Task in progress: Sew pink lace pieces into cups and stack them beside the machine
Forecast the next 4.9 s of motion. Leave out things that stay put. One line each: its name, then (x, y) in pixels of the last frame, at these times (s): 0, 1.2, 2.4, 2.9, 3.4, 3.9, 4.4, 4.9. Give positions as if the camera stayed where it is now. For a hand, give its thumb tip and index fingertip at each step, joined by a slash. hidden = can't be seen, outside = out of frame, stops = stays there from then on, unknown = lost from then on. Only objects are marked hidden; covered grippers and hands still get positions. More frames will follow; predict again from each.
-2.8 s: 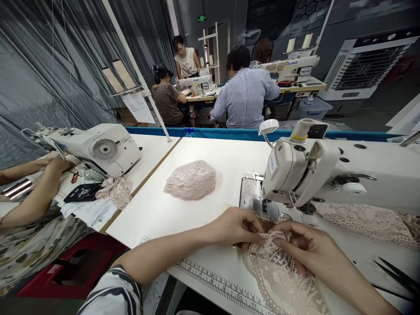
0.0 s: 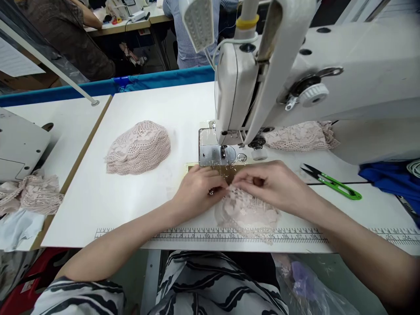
pink lace piece: (247, 211) (248, 189) (246, 182) (240, 171) (241, 173) (238, 171) stops
left hand: (230, 191)/(228, 193) (223, 176)/(229, 168) (220, 172)/(227, 164) (221, 168)/(227, 166) (221, 166)/(225, 169) (226, 184)/(229, 171) (224, 178)/(226, 164) (227, 181)/(228, 170)
right hand: (236, 184)/(232, 188) (233, 166)/(230, 155) (235, 168)/(231, 162) (239, 169)/(229, 164) (237, 166)/(230, 165) (238, 174)/(231, 177) (239, 168)/(231, 169) (229, 177)/(227, 165)

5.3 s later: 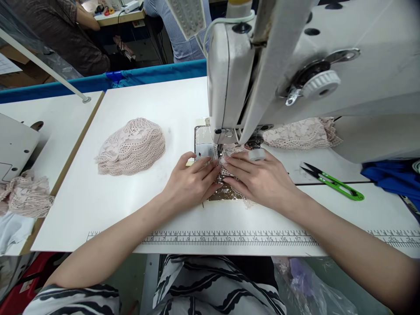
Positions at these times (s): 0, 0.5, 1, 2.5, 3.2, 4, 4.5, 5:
pink lace piece: (236, 166) (238, 169) (238, 169) (206, 162) (197, 153) (198, 154) (196, 155) (200, 153)
left hand: (221, 180)/(224, 168) (222, 178)/(223, 163) (223, 176)/(223, 159) (214, 168)/(213, 149) (223, 181)/(223, 163) (214, 178)/(216, 177) (214, 172)/(221, 157) (219, 159)/(221, 155)
right hand: (226, 175)/(224, 163) (228, 170)/(226, 158) (228, 166)/(225, 152) (238, 169)/(230, 169) (236, 172)/(224, 164) (234, 170)/(224, 166) (229, 156)/(225, 156) (229, 154)/(225, 154)

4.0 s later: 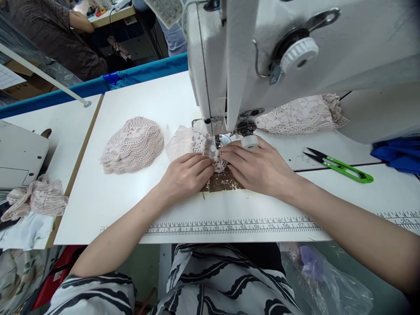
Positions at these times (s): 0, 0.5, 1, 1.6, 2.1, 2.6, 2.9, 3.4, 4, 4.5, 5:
pink lace piece: (195, 148) (195, 149) (200, 147) (195, 148) (192, 147) (192, 143) (191, 143) (191, 141) (190, 137) (187, 132) (183, 135)
left hand: (213, 170)/(215, 169) (213, 164)/(219, 149) (217, 151)/(219, 147) (214, 169)/(223, 160) (212, 167)/(224, 157) (210, 164)/(223, 157) (210, 165)/(222, 158) (214, 171)/(221, 162) (215, 166)/(218, 154) (215, 160)/(217, 145) (190, 150)/(192, 152)
right hand: (232, 161)/(222, 157) (226, 147)/(223, 148) (227, 144)/(223, 146) (233, 163)/(224, 170) (232, 163)/(222, 168) (232, 157)/(221, 160) (231, 158)/(222, 158) (227, 162)/(221, 160) (225, 157)/(221, 151) (228, 156)/(226, 150) (230, 156)/(223, 149)

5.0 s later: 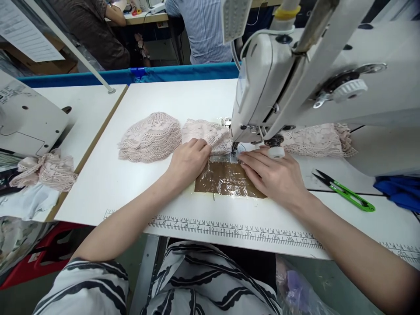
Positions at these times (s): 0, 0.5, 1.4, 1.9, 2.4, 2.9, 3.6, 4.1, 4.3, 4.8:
pink lace piece: (205, 136) (203, 139) (156, 206) (139, 128) (147, 135) (143, 148) stops
left hand: (208, 151)/(207, 153) (205, 154)/(205, 152) (165, 194)/(163, 193) (133, 104)/(129, 115) (143, 115)/(147, 112) (162, 157)/(151, 126) (157, 160)/(157, 137) (152, 174)/(151, 150) (183, 182)/(198, 173) (238, 180)/(246, 170)
right hand: (246, 163)/(240, 156) (247, 162)/(239, 158) (182, 179)/(193, 178) (162, 109)/(163, 115) (166, 112)/(158, 110) (144, 114)/(141, 118) (149, 116)/(145, 119) (162, 148)/(158, 140) (250, 173)/(235, 171) (290, 144)/(285, 146)

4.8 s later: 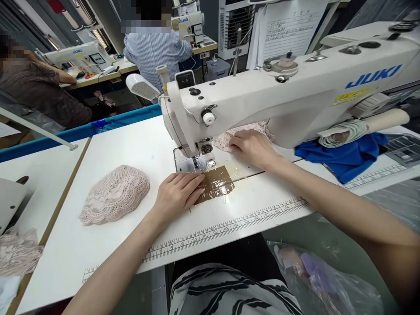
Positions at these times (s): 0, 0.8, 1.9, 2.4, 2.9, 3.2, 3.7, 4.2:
pink lace piece: (241, 136) (238, 137) (197, 214) (197, 213) (197, 217) (197, 232) (208, 219) (204, 221)
left hand: (202, 187)/(205, 177) (198, 187)/(201, 177) (203, 193)/(189, 205) (200, 189)/(192, 200) (205, 193)/(196, 201) (205, 198)/(196, 214) (201, 190)/(201, 191) (198, 194)/(198, 197)
right hand: (232, 146)/(232, 148) (236, 148)/(231, 149) (248, 165)/(249, 167) (238, 188)/(240, 190) (355, 224)/(333, 215) (214, 229)/(199, 181) (213, 202)/(215, 196) (214, 190)/(213, 189)

